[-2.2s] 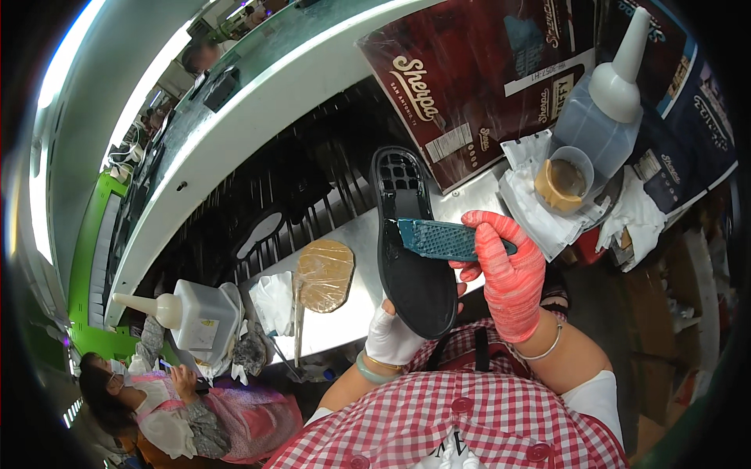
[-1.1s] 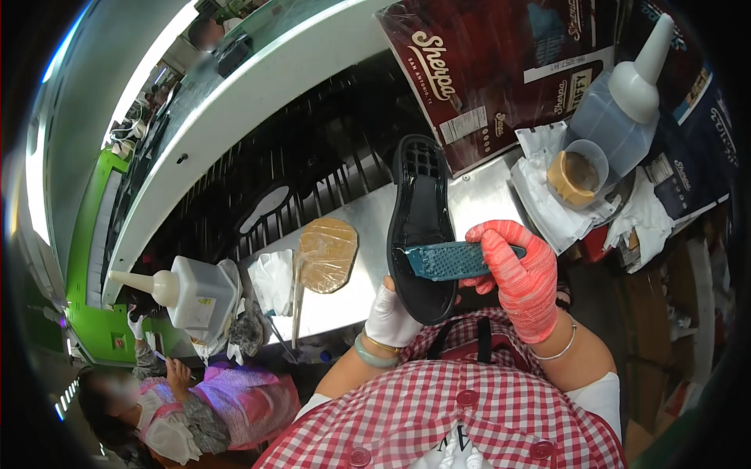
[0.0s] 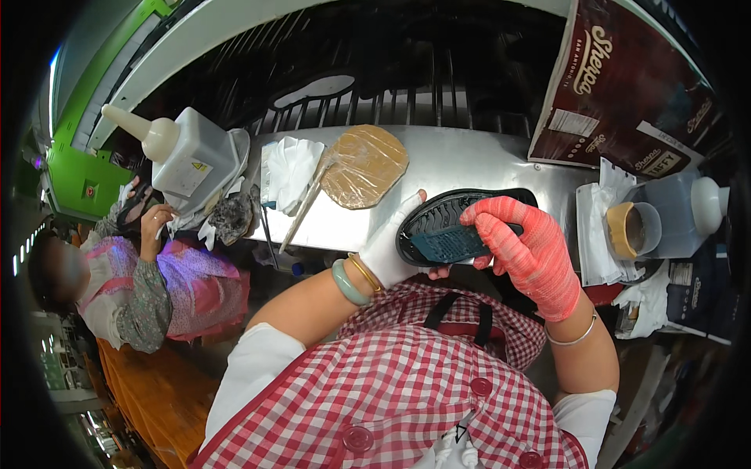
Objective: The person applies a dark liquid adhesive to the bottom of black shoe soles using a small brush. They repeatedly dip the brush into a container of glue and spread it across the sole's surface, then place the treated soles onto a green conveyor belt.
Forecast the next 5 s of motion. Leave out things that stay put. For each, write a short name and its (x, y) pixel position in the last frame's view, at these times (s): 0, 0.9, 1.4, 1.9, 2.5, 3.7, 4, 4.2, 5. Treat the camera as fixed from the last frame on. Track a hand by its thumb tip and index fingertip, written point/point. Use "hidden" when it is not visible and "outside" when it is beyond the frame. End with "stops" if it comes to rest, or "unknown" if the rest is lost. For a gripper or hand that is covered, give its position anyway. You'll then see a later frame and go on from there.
teal glue brush: (460, 242) (448, 204) (486, 212) (489, 202) (502, 225) (534, 216) (522, 232) (550, 234) (646, 253)
black shoe sole: (460, 220) (434, 221) (440, 219) (440, 221) (437, 221) (468, 189) (469, 190) (471, 188) outside
left hand: (417, 191)/(458, 220) (416, 169)/(420, 219) (420, 158)/(418, 215) (425, 164)/(426, 216) (411, 166)/(426, 214) (424, 217)/(478, 196) (435, 208)/(476, 198) (433, 197)/(473, 195) outside
right hand: (485, 217)/(469, 222) (464, 180)/(453, 189) (505, 189)/(494, 199) (522, 214)/(510, 199) (544, 257)/(539, 231) (558, 214)/(543, 202) (545, 222)/(529, 215) (589, 223)/(569, 216) (662, 292)/(661, 270)

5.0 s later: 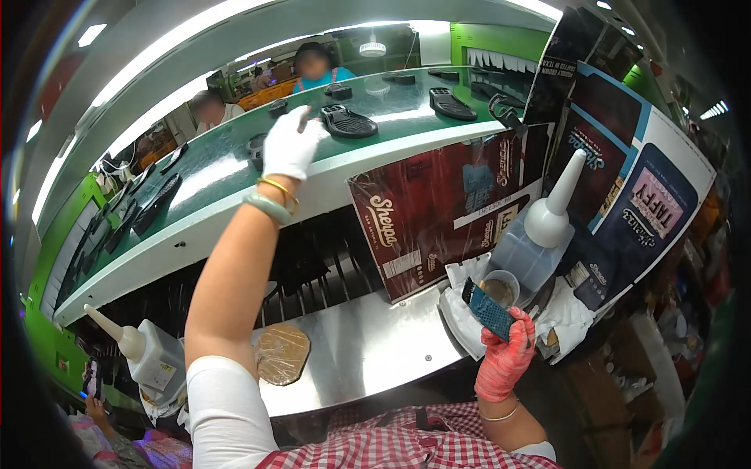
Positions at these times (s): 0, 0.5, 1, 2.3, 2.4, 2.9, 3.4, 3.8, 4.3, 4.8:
teal glue brush: (490, 312) (496, 299) (518, 296) (412, 344) (408, 347) (389, 373) (384, 389) (374, 394) (351, 395) (373, 395)
black shoe sole: (257, 149) (258, 129) (340, 331) (382, 353) (381, 354) (369, 344) (376, 349) (387, 372) (383, 403) (387, 402)
left hand: (319, 123)/(307, 115) (245, 131)/(251, 142) (336, 366)/(336, 343) (328, 355)/(374, 345) (327, 356)/(374, 345) (321, 352)/(362, 334) (329, 348)/(374, 336) (338, 349)/(394, 357) (349, 347)/(401, 374) (353, 347)/(400, 386)
right hand: (523, 323)/(516, 309) (527, 311)/(524, 299) (531, 288)/(528, 285) (435, 328)/(425, 329) (429, 330)/(420, 332) (407, 359)/(399, 359) (399, 377)/(394, 373) (381, 376)/(378, 378) (348, 380)/(352, 385) (385, 381)/(382, 384)

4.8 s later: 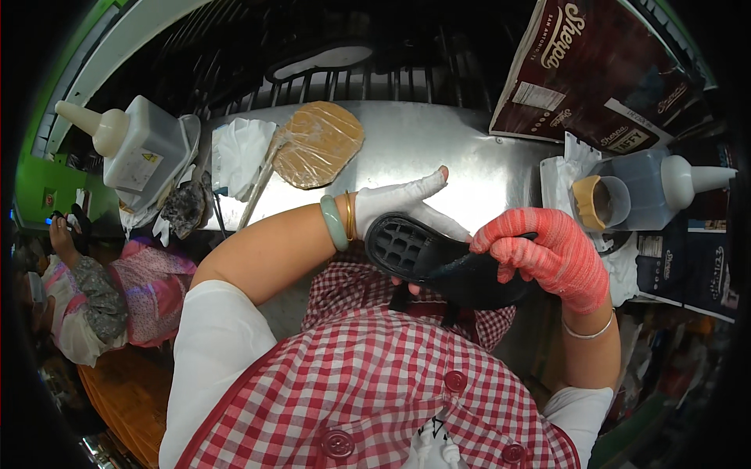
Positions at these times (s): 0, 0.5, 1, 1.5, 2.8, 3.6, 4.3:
teal glue brush: (467, 259) (626, 224) (618, 213) (606, 222) (557, 159) (482, 231) (427, 223)
black shoe sole: (446, 263) (443, 113) (428, 190) (443, 185) (470, 181) (455, 172) (422, 216)
left hand: (440, 168)/(466, 246) (380, 136)/(419, 110) (379, 184)/(421, 197) (392, 184)/(439, 195) (427, 236)/(463, 206) (391, 173)/(452, 184) (400, 170)/(440, 208)
right hand: (499, 247)/(484, 246) (658, 235)/(646, 223) (634, 214)/(628, 210) (634, 229)/(622, 223) (586, 167)/(569, 154) (516, 220)/(496, 217) (454, 198)/(436, 203)

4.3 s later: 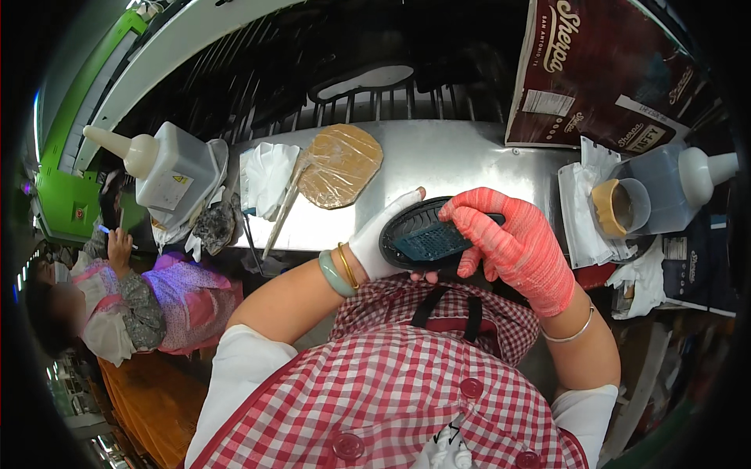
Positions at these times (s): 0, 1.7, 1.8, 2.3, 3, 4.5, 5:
teal glue brush: (437, 239) (509, 225) (474, 211) (504, 214) (548, 180) (633, 215) (619, 209)
black shoe sole: (440, 232) (437, 226) (446, 233) (432, 214) (430, 203) outside outside
left hand: (417, 188)/(457, 223) (432, 166)/(431, 216) (437, 173)/(437, 217) (406, 162)/(432, 203) (384, 242)/(459, 226) outside outside
right hand: (461, 214)/(447, 219) (535, 227)/(523, 219) (495, 239)/(491, 212) (544, 248)/(543, 219) (578, 182)/(563, 169) (654, 251)/(652, 235) (647, 244)/(639, 228)

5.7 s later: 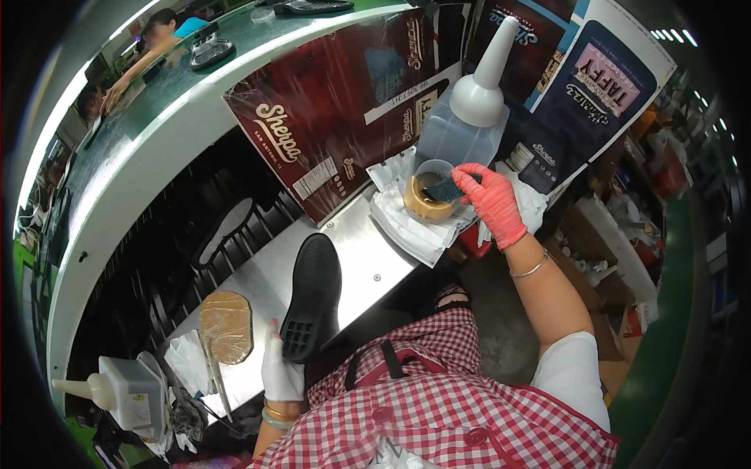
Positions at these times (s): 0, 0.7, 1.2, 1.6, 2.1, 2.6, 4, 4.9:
teal glue brush: (447, 189) (451, 186) (364, 277) (337, 289) (330, 321) (333, 342) (319, 364) (447, 189)
black shoe sole: (311, 297) (322, 293) (316, 295) (316, 296) (300, 290) (306, 292) (341, 355) (293, 323)
left hand: (282, 336)/(281, 318) (292, 310)/(326, 299) (265, 321)/(316, 296) (260, 326)/(315, 295) (256, 318)/(296, 285) (259, 313)/(304, 282) (279, 309)/(345, 334) (259, 358)/(289, 339)
right hand: (460, 171)/(457, 171) (464, 168)/(459, 170) (390, 241)/(380, 245) (350, 263)/(343, 268) (340, 301)/(334, 300) (341, 322)/(335, 321) (323, 340)/(322, 343) (459, 173)/(458, 171)

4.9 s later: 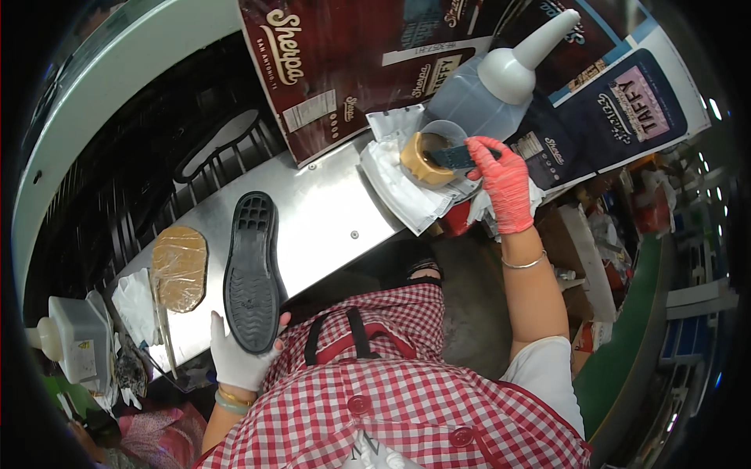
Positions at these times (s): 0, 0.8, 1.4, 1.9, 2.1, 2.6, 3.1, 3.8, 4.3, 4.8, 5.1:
teal glue brush: (455, 156) (312, 228) (287, 240) (303, 185) (306, 205) (300, 268) (295, 303) (231, 305) (239, 273) (268, 254) (295, 245)
black shoe sole: (253, 272) (254, 229) (256, 231) (270, 241) (272, 242) (269, 240) (273, 245) (263, 279) (257, 271) (264, 266) (263, 262)
left hand: (212, 309)/(247, 290) (220, 280)/(266, 239) (231, 302)/(277, 250) (256, 330)/(297, 271) (252, 325)/(297, 270) (232, 292)/(281, 259) (229, 286)/(276, 255) (215, 260)/(265, 274) (214, 241)/(254, 265) (210, 233)/(245, 267) (209, 226)/(239, 259)
right hand: (473, 143)/(470, 141) (347, 201)/(327, 198) (315, 222)/(299, 216) (336, 161)/(319, 163) (337, 175)/(318, 181) (319, 245)/(306, 246) (307, 284)/(298, 282) (230, 287)/(232, 291) (240, 251)/(245, 256) (267, 231)/(269, 239) (301, 221)/(302, 229)

